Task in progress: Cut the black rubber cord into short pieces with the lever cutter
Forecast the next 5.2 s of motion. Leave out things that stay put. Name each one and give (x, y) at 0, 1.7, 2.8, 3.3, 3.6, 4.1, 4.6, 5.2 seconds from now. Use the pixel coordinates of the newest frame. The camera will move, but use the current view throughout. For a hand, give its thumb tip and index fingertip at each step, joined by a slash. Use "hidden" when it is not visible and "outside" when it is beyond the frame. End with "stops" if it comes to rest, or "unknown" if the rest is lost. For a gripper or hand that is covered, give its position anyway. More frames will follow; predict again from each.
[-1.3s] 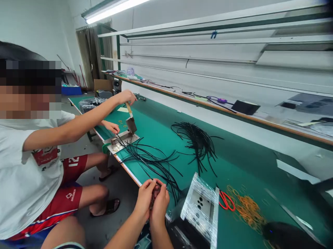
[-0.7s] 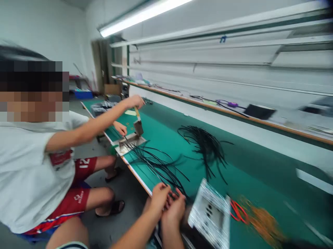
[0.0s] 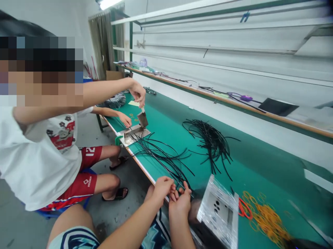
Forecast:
long black rubber cord: (156, 159) hidden (151, 163) (145, 160) (147, 164) (146, 164) (154, 163) (157, 163)
left hand: (174, 182)/(174, 183) (156, 174)/(153, 175) (168, 193)/(168, 198) (161, 187)/(161, 187) (159, 175)/(160, 179) (162, 174)/(157, 180) (175, 174)/(170, 182) (182, 181)/(177, 188)
right hand: (188, 185)/(185, 181) (186, 181)/(186, 181) (170, 178)/(166, 175) (160, 186)/(156, 185) (165, 192)/(160, 184) (165, 183)/(160, 178) (185, 185)/(178, 181) (188, 187)/(183, 181)

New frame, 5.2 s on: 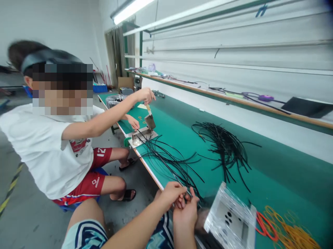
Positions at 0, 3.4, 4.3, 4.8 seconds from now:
long black rubber cord: (164, 166) (152, 159) (155, 164) (165, 164)
left hand: (189, 186)/(184, 194) (160, 181)/(159, 184) (172, 178)/(168, 184) (186, 182)/(182, 188)
right hand: (196, 193)/(191, 186) (162, 168)/(160, 166) (184, 191)/(177, 186) (192, 191)/(184, 186)

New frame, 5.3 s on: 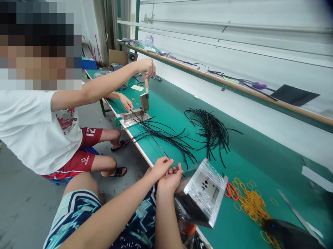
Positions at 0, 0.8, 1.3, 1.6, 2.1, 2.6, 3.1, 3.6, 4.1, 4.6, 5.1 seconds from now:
long black rubber cord: (157, 143) (156, 143) (155, 142) (155, 141) (155, 142) (155, 140) (154, 141) (149, 140) (144, 140) (139, 139) (138, 144)
left hand: (175, 159)/(171, 166) (174, 160)/(170, 165) (174, 159)/(169, 164) (174, 159)/(170, 164) (173, 158)/(170, 164) (175, 160)/(171, 165) (174, 159)/(171, 164) (152, 167)/(150, 167) (152, 61)/(152, 69) (143, 40)/(146, 55) (131, 154)/(132, 155)

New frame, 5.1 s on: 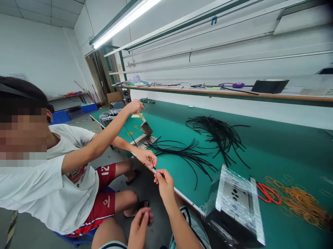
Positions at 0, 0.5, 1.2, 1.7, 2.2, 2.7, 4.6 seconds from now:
long black rubber cord: (154, 170) (162, 165) (169, 163) (170, 162) (166, 162) (170, 163) (151, 160)
left hand: (152, 183)/(152, 183) (182, 173)/(182, 176) (194, 175)/(195, 180) (194, 174)/(194, 184) (190, 172)/(191, 183) (186, 169)/(192, 177) unknown
right hand: (157, 171)/(156, 172) (191, 184)/(189, 180) (205, 183)/(201, 181) (204, 183)/(200, 180) (206, 183)/(203, 180) (204, 182)/(202, 180) (164, 175)/(165, 178)

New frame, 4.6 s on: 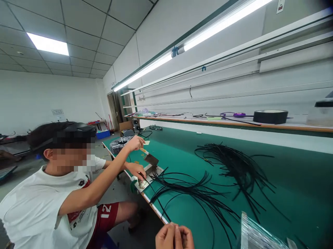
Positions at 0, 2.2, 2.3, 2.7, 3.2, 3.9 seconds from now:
long black rubber cord: (158, 199) (176, 204) (178, 208) (176, 205) (179, 210) (178, 203)

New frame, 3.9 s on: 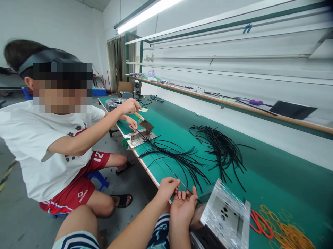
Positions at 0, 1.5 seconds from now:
long black rubber cord: (163, 161) (139, 157)
left hand: (182, 179)/(180, 186) (146, 165)/(146, 164)
right hand: (197, 191)/(195, 186) (188, 187)/(191, 185)

